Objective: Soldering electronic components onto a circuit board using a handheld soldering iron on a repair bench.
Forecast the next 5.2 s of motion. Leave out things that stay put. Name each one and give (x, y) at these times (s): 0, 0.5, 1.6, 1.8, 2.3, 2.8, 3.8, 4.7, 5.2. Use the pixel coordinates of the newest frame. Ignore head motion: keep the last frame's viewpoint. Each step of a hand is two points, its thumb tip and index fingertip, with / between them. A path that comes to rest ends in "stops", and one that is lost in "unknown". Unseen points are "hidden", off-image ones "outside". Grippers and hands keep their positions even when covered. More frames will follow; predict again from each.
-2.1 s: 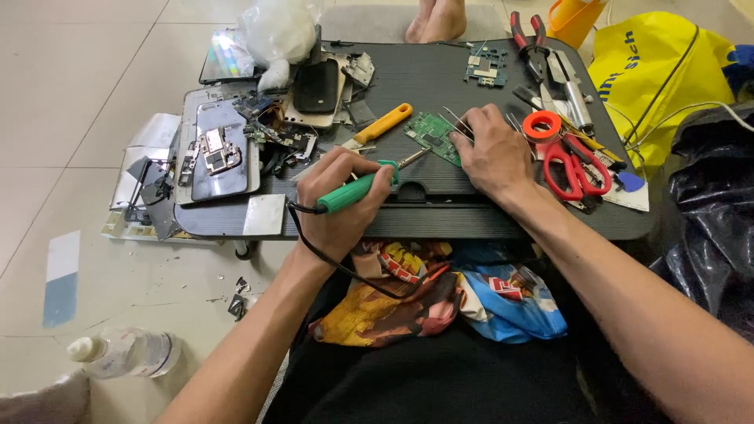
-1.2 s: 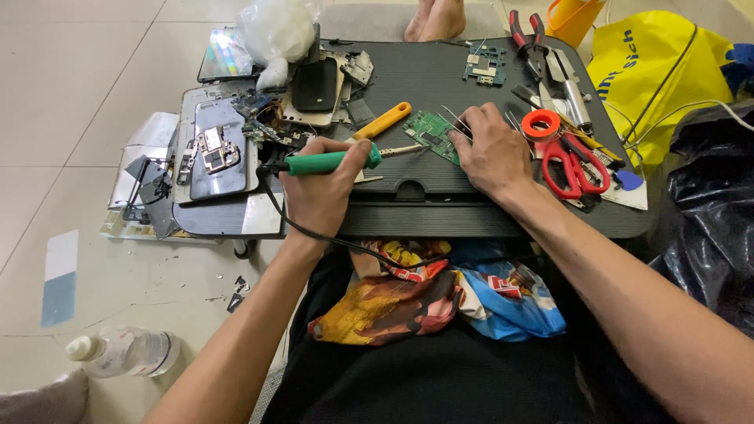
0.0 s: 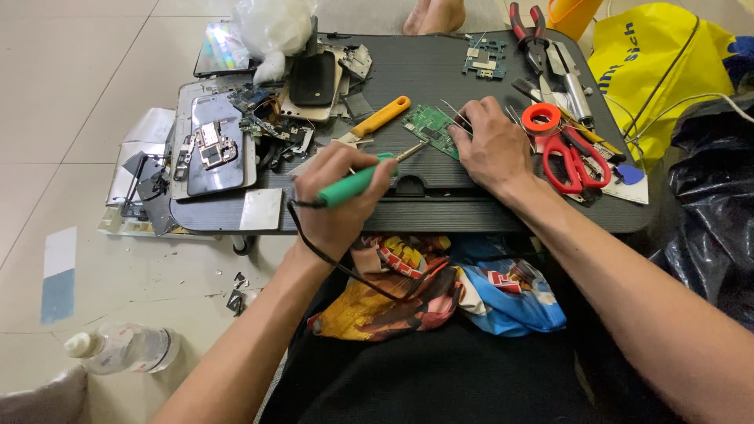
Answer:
green-handled soldering iron: (359, 181) (338, 154) (337, 156) (344, 165) (335, 155) (335, 155) (339, 156) (337, 160) (349, 164)
left hand: (390, 157)/(377, 159) (363, 132)/(351, 149) (360, 134)/(351, 152) (370, 146)/(357, 157) (359, 133)/(350, 149) (360, 134)/(351, 150) (360, 135)/(351, 152) (365, 136)/(353, 153) (373, 140)/(362, 152)

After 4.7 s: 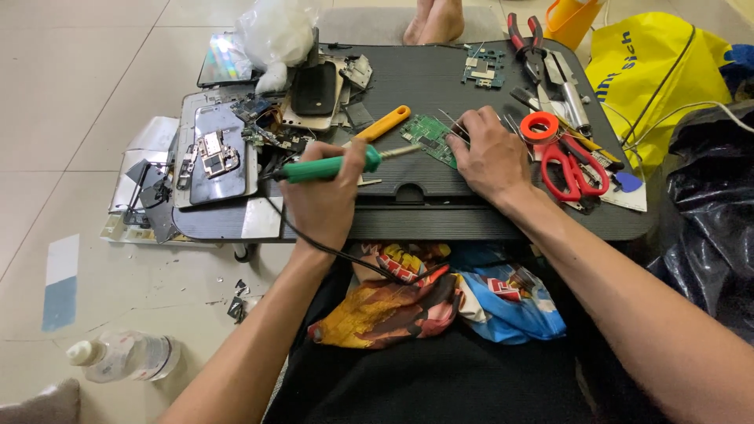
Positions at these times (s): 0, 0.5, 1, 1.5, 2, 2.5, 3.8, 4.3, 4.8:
green-handled soldering iron: (338, 166) (350, 169) (359, 187) (345, 168) (372, 197) (353, 178) (359, 186) (335, 178) (349, 188)
left hand: (365, 142)/(354, 158) (373, 146)/(362, 158) (386, 160)/(374, 172) (367, 142)/(358, 161) (399, 173)/(383, 181) (376, 153)/(369, 166) (382, 158)/(373, 168) (359, 151)/(350, 169) (369, 156)/(362, 173)

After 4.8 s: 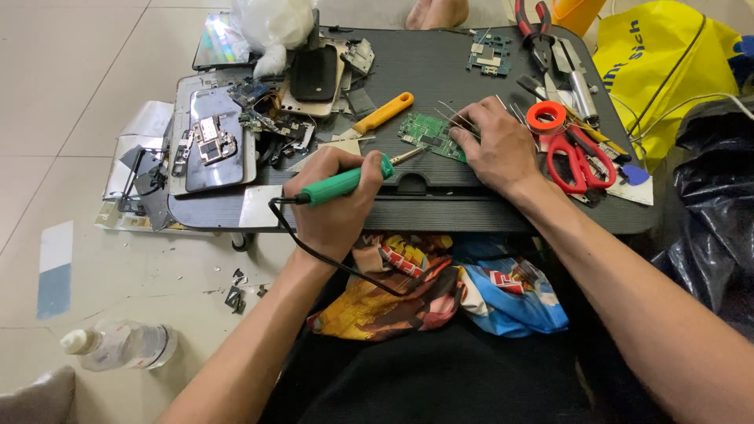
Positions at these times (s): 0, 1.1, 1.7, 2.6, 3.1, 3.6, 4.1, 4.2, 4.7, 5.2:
green-handled soldering iron: (351, 179) (370, 201) (363, 190) (366, 197) (342, 165) (319, 152) (345, 168) (357, 180) (316, 151) (322, 131)
left hand: (372, 147)/(364, 165) (392, 169)/(380, 183) (390, 164)/(378, 176) (392, 170)/(379, 179) (366, 145)/(355, 161) (340, 125)/(338, 151) (368, 143)/(362, 158) (381, 153)/(370, 166) (338, 119)/(334, 141) (347, 108)/(335, 116)
right hand: (453, 131)/(456, 122) (452, 134)/(455, 126) (454, 137)/(458, 128) (454, 137)/(459, 128) (454, 138)/(459, 128) (454, 137)/(457, 128) (455, 138)/(455, 125) (455, 138)/(454, 126) (466, 122)/(467, 118) (434, 155)/(467, 140)

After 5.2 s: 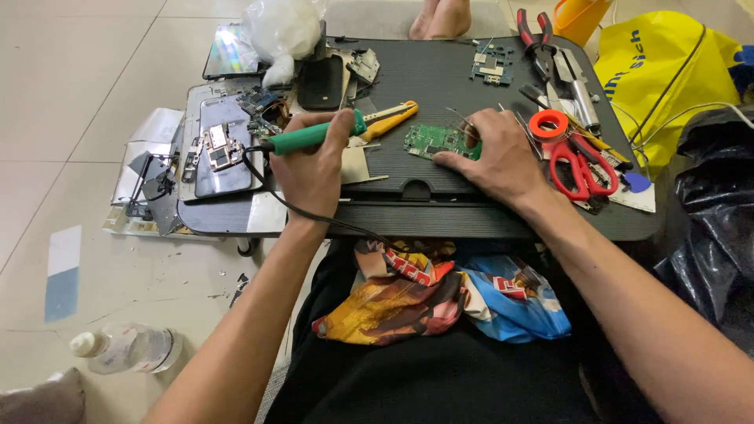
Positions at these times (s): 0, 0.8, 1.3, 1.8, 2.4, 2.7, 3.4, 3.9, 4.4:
green-handled soldering iron: (325, 133) (340, 138) (364, 160) (383, 178) (394, 192) (381, 174) (385, 176) (365, 155) (361, 149)
metal tweezers: (463, 120) (487, 104) (469, 114) (468, 114) stops
left hand: (350, 111)/(339, 118) (378, 123)/(358, 124) (397, 139)/(379, 140) (411, 159)/(392, 160) (422, 178)/(406, 175) (413, 161)/(395, 158) (420, 165)/(401, 158) (401, 146)/(385, 142) (394, 138)/(381, 136)
right hand: (436, 157)/(470, 143) (468, 137)/(486, 131) (444, 158)/(477, 144) (443, 158)/(479, 147) stops

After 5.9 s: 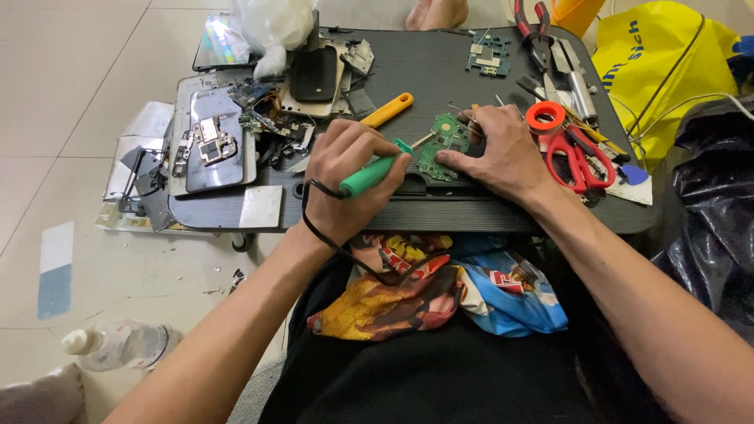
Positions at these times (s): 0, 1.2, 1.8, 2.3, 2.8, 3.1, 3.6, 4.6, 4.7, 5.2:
green-handled soldering iron: (378, 172) (327, 131) (326, 134) (323, 136) (324, 135) (329, 138) (339, 148) (340, 166) (342, 167) (354, 173)
green circuit board: (444, 146) (448, 146) (446, 135) (449, 132) (447, 131) (441, 134) (438, 135) stops
metal tweezers: (462, 112) hidden (463, 115) (435, 167) (440, 161) (455, 158) (461, 119) (472, 106) (472, 105) (460, 99)
left hand: (407, 151)/(396, 152) (352, 113)/(345, 118) (349, 109)/(342, 120) (345, 110)/(340, 125) (346, 111)/(340, 124) (353, 115)/(346, 127) (365, 131)/(355, 135) (373, 157)/(359, 153) (370, 154)/(362, 149) (386, 163)/(374, 150)
right hand: (441, 154)/(476, 143) (443, 156)/(464, 128) (462, 161)/(474, 150) (435, 180)/(451, 172) (439, 178)/(458, 170) (445, 162)/(450, 135) (448, 151)/(473, 154) (471, 135)/(470, 127) (465, 135)/(475, 135) (451, 128)/(465, 122)

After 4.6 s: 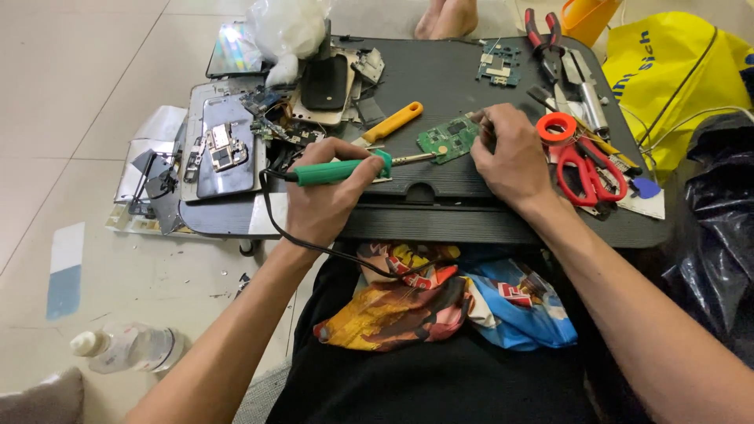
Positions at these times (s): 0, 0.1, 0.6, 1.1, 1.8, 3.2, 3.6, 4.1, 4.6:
green-handled soldering iron: (350, 170) (352, 171) (363, 176) (364, 176) (361, 173) (361, 164) (375, 189) stops
metal tweezers: (481, 112) (481, 110) (470, 105) (467, 105) stops
left hand: (382, 161)/(369, 157) (379, 158)/(372, 153) (395, 167)/(384, 154) (397, 165)/(386, 150) (392, 164)/(383, 149) (392, 158)/(380, 151) (408, 181)/(395, 164) stops
right hand: (480, 141)/(478, 132) (473, 141)/(484, 141) (459, 133)/(474, 128) stops

